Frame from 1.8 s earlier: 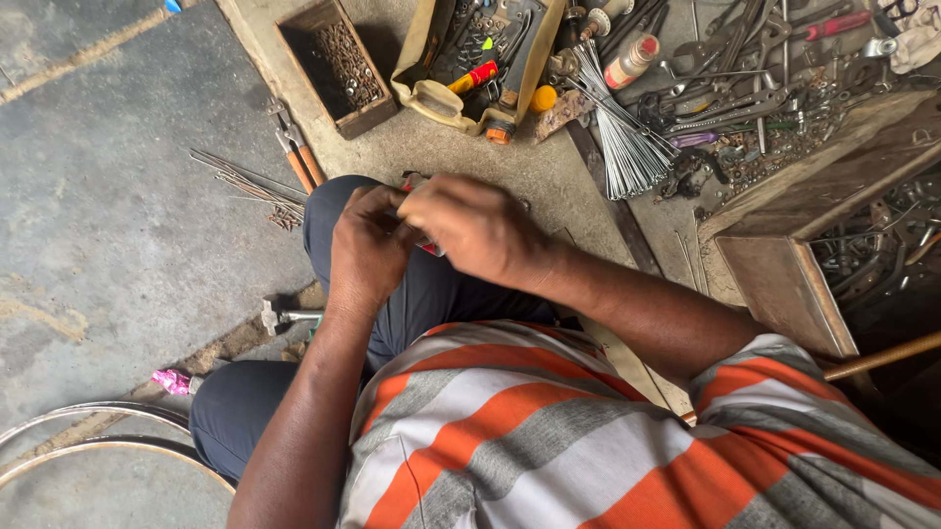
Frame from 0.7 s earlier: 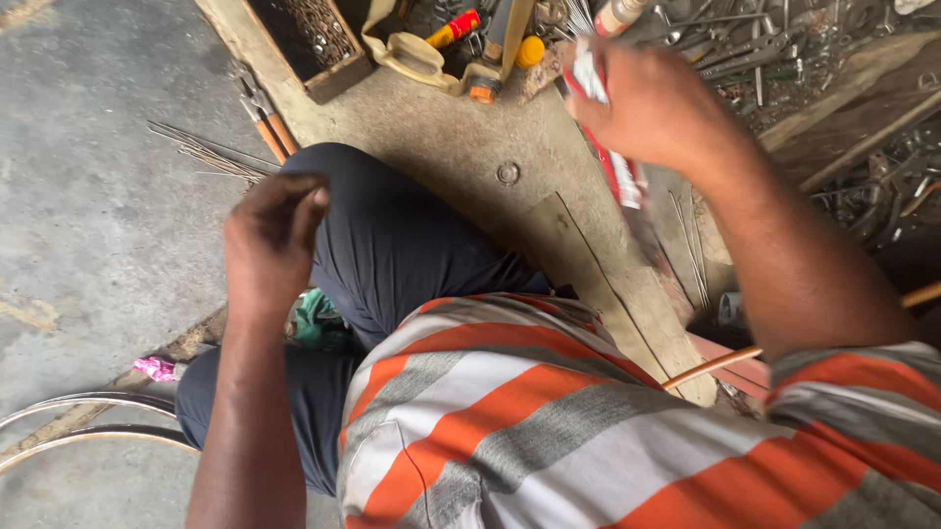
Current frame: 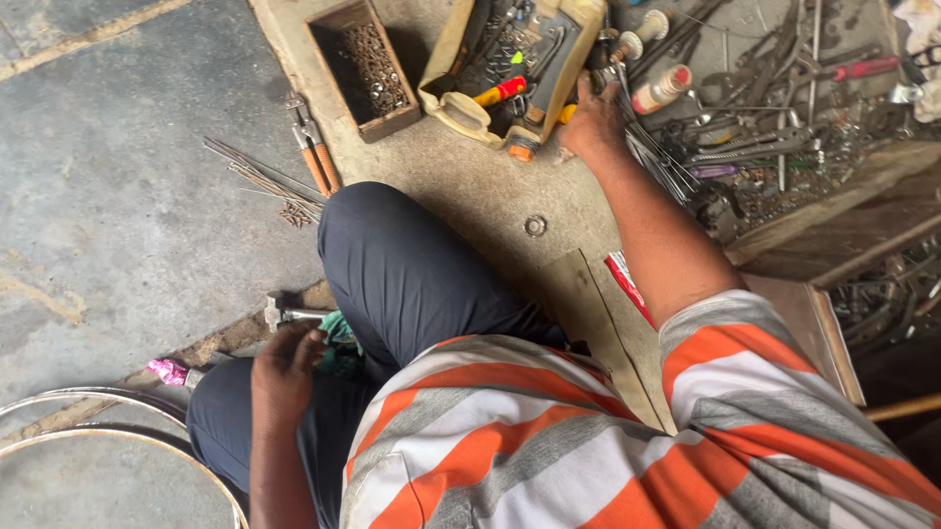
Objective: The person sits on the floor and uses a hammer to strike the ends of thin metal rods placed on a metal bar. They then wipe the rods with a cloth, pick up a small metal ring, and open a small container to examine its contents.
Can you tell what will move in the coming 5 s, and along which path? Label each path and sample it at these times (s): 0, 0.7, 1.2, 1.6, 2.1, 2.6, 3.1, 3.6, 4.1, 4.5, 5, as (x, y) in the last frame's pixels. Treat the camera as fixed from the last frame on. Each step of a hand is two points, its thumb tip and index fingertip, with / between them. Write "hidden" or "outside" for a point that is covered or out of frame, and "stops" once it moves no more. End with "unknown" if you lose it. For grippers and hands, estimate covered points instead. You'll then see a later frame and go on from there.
clear plastic bag of small parts: (596, 145) (596, 145) (580, 178) (579, 179) (341, 110) (360, 125) (366, 114) (372, 105) stops
brown paper packet: hidden (570, 137) (570, 137) (570, 137) (570, 137) (570, 137) (570, 137) (570, 137) (568, 111) (418, 266) (384, 296)
bundle of silver spokes: (650, 144) (618, 122) (628, 143) (609, 161) stops
slim steel wrench: hidden (590, 143) (622, 153) (651, 161) stops
left hand: (317, 328)/(317, 323) (339, 331)/(334, 323) (336, 330)/(331, 322) (337, 333)/(333, 326) (334, 343)/(331, 337) (340, 341)/(337, 334) (342, 332)/(338, 326) (344, 333)/(340, 325) (328, 319)/(324, 306) (428, 280)/(409, 239) (400, 284)/(386, 261)
right hand: (557, 129)/(587, 67) (611, 152)/(610, 131) (625, 153)/(650, 124) (590, 170)/(606, 136) (391, 85)/(372, 90) (384, 101)/(380, 102) (375, 135)/(364, 108) (572, 136)/(591, 95) (591, 112)/(595, 101) (445, 247)/(416, 231) (394, 293)/(385, 281)

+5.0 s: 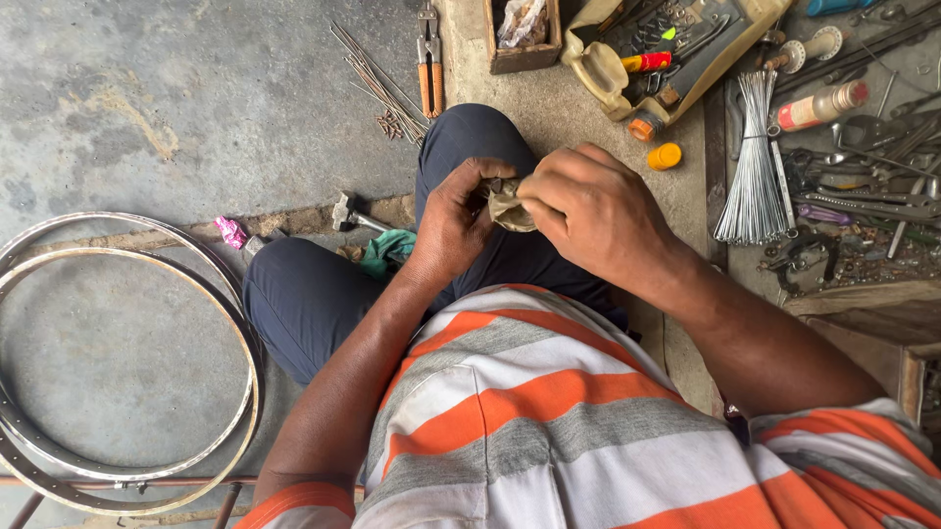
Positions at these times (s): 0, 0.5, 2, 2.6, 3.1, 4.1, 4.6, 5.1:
brown paper packet: (510, 204) (505, 205) (488, 177) (467, 172) (466, 179) (468, 215) (498, 232) (493, 225)
small yellow container: (663, 157) (663, 157) (663, 157) (663, 157) (663, 157) (623, 160) (542, 175) (533, 180)
round yellow lid: (670, 154) (670, 154) (670, 154) (670, 154) (670, 154) (634, 159) (558, 175) (546, 174)
handful of metal spoke nipples and washers: hidden hidden (490, 181) (465, 170) (465, 178) hidden hidden hidden
left hand: (511, 204)/(509, 176) (520, 220)/(525, 184) (452, 162)/(479, 136) (431, 149)/(471, 144) (430, 148)/(464, 143) (458, 147)/(490, 174) (526, 187)/(536, 162) (517, 189)/(530, 163)
right hand: (525, 203)/(525, 187) (510, 189)/(512, 172) (502, 166)/(492, 149) (485, 233)/(476, 200) (503, 221)/(492, 198) (614, 167)/(626, 142) (542, 203)/(543, 150) (525, 201)/(543, 150)

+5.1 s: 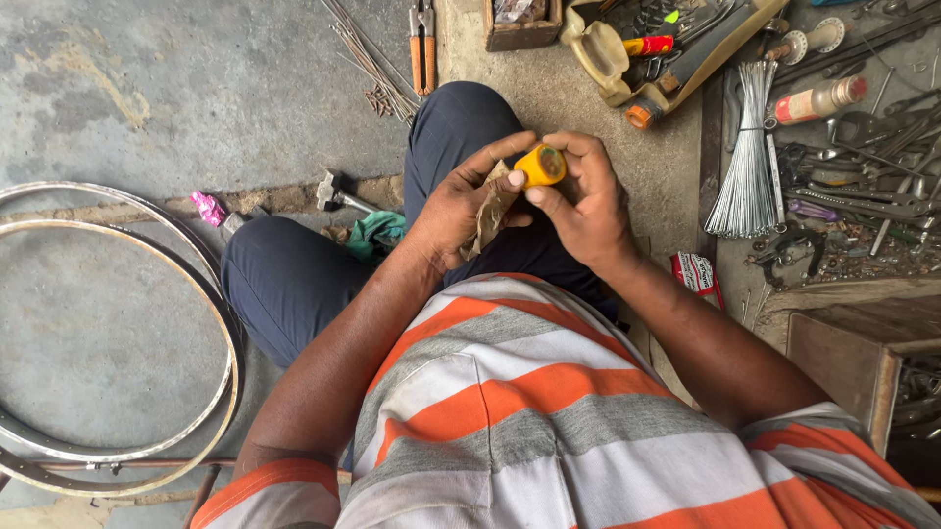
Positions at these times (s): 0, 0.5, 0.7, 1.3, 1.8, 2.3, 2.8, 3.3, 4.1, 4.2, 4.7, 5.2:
brown paper packet: (493, 213) (485, 219) (482, 225) (480, 232) (497, 208) (535, 199) (568, 207) (594, 200) (566, 123) (545, 130) (528, 139) (582, 49)
small yellow container: (537, 168) (521, 186) (527, 195) (529, 206) (582, 164) (600, 164) stops
round yellow lid: (550, 162) (534, 180) (544, 171) (686, 194) stops
handful of metal spoke nipples and washers: hidden hidden hidden hidden hidden hidden hidden hidden (625, 178) (638, 167) (627, 145) (635, 141)
left hand: (519, 176)/(533, 150) (509, 181)/(527, 161) (510, 187)/(532, 168) (505, 198)/(530, 182) (479, 166)/(503, 174) (501, 192)/(512, 172) (535, 215)/(546, 183) (578, 200)/(599, 171) (515, 138)/(520, 104) (495, 149)/(495, 118) (484, 156)/(481, 128) (550, 123)/(562, 84)
right hand: (528, 190)/(548, 136) (529, 196)/(524, 149) (553, 178)/(543, 153) (562, 230)/(571, 172) (579, 181)/(588, 145) (589, 194)/(566, 187) (587, 195)/(563, 185) (608, 182)/(585, 187) (651, 157)/(623, 150) (667, 146)/(638, 140) (663, 120)/(632, 115) (682, 116)/(639, 101)

